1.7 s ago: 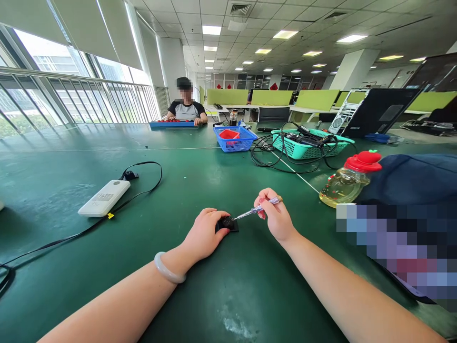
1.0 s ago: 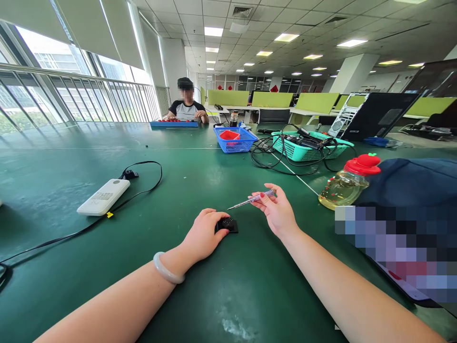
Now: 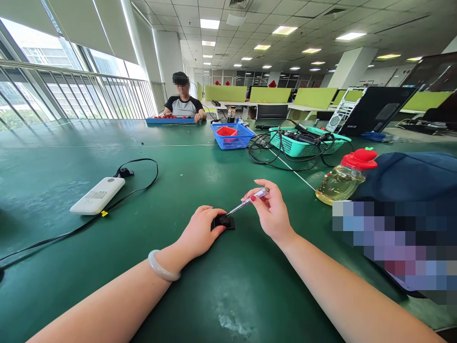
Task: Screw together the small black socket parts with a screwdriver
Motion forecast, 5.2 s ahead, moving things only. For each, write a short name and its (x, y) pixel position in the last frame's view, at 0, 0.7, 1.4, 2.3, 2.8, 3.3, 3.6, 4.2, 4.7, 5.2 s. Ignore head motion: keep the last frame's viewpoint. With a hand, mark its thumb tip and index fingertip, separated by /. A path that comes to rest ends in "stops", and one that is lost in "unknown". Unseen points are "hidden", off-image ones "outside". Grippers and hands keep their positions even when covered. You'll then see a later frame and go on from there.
clear-handled screwdriver: (248, 201) (248, 199) (247, 200) (246, 202) (240, 207) (241, 193) (245, 189) (240, 190) (244, 190) (233, 199)
black square socket frame: (224, 223) (225, 223) (224, 223) (224, 221) (226, 211) (219, 202) stops
black socket body: (223, 220) (223, 220) (223, 220) (222, 217) (225, 208) (218, 199) stops
left hand: (222, 226)/(227, 216) (223, 225)/(228, 216) (223, 225)/(228, 216) (221, 224)/(227, 212) (223, 215)/(227, 203) (217, 205)/(220, 196) (216, 206)/(220, 195) stops
right hand: (251, 194)/(254, 183) (256, 188)/(256, 173) (252, 189)/(253, 179) (254, 191)/(255, 186) (240, 187)/(239, 185) (247, 181)/(250, 176) (252, 178)/(256, 175) (241, 186)/(245, 181) (245, 187)/(248, 173) (232, 200)/(220, 193)

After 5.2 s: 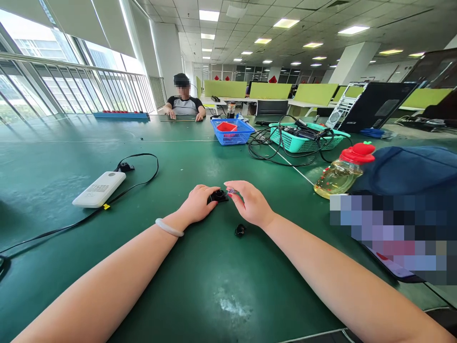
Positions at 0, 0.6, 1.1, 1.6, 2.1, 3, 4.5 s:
clear-handled screwdriver: (232, 192) (228, 196) (229, 195) (231, 195) (237, 189) (247, 177) (256, 186)
black square socket frame: (218, 197) (215, 197) (213, 197) (216, 197) (217, 197) (219, 190) (239, 223)
black socket body: (218, 194) (215, 194) (214, 194) (217, 194) (217, 195) (220, 196) (240, 230)
left hand: (214, 202)/(220, 191) (217, 203)/(220, 191) (218, 203)/(220, 191) (216, 203)/(219, 192) (215, 201)/(219, 190) (214, 196)/(218, 182) (252, 242)/(249, 227)
right hand: (231, 194)/(220, 187) (227, 199)/(218, 197) (225, 201)/(214, 200) (235, 196)/(222, 189) (240, 190)/(234, 179) (253, 180)/(254, 165) (263, 174)/(265, 165)

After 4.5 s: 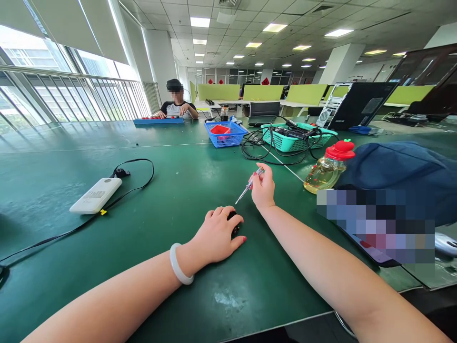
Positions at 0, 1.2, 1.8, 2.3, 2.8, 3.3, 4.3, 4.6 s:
clear-handled screwdriver: (248, 186) (241, 192) stops
black square socket frame: (233, 221) (79, 225) (80, 225) hidden hidden hidden hidden hidden
black socket body: (234, 228) (93, 226) stops
left hand: (245, 238)/(243, 225) (83, 225)/(83, 213) (77, 227)/(88, 222) (89, 222)/(83, 220) (90, 219)/(86, 219) (89, 218)/(85, 220) (83, 221)/(84, 222) (82, 224)/(83, 224)
right hand: (254, 174)/(256, 165) (245, 178)/(244, 170) stops

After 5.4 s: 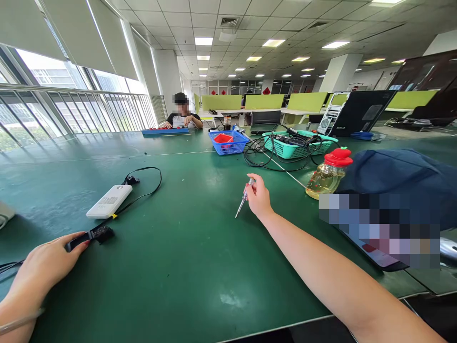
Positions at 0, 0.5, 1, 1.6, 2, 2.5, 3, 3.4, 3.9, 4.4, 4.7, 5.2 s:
clear-handled screwdriver: (243, 198) (243, 197) (244, 198) (237, 199) (239, 192) (242, 188) (242, 190) (242, 188) (243, 188) (243, 188) (242, 191) (244, 189)
black square socket frame: (79, 241) (77, 226) (105, 232) (188, 212) (227, 208) stops
black socket body: (104, 234) (104, 234) (108, 232) (190, 210) (226, 206) stops
left hand: (87, 238)/(83, 235) (86, 226)/(84, 216) (110, 232)/(107, 220) (191, 214)/(194, 206) (228, 211)/(228, 195) (226, 212)/(225, 204) stops
right hand: (247, 184)/(246, 176) (246, 184)/(246, 176) (246, 184)/(246, 176) (235, 194)/(231, 182) (234, 194)/(233, 175) (243, 185)/(249, 175) (243, 185)/(248, 174) (250, 180)/(249, 173) (249, 177)/(249, 169) (248, 176)/(252, 166) (246, 178)/(248, 170) (251, 177)/(251, 170)

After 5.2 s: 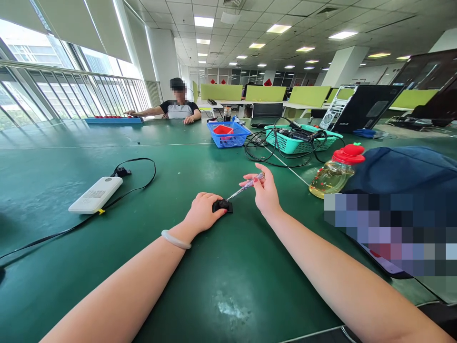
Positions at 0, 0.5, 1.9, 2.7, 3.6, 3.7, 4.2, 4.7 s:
clear-handled screwdriver: (246, 187) (245, 186) (242, 189) (242, 198) (242, 192) (244, 189) (245, 188) (231, 197)
right hand: (254, 174)/(254, 166) (250, 174)/(251, 164) (247, 181)/(249, 176) (246, 177)/(246, 181) (240, 186)/(238, 179) (245, 181)/(244, 176) (246, 179)/(248, 170) (229, 200)/(221, 191)

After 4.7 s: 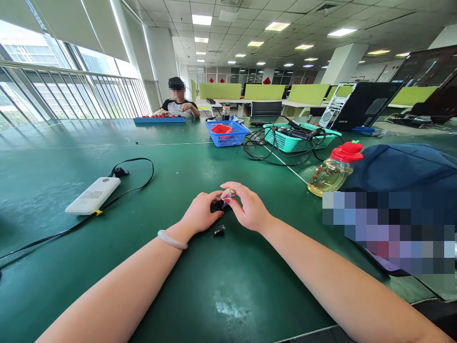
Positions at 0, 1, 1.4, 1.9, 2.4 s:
clear-handled screwdriver: (228, 195) (232, 192) (245, 183) stops
black square socket frame: (219, 206) (220, 205) (217, 190) (212, 198) hidden
left hand: (220, 211)/(225, 197) (220, 210)/(225, 194) (212, 197)/(216, 183) (217, 197)/(214, 186) (229, 217)/(233, 205)
right hand: (227, 199)/(219, 190) (232, 192)/(222, 183) (248, 184)/(247, 170) (248, 180)/(245, 170) (246, 181)/(243, 170)

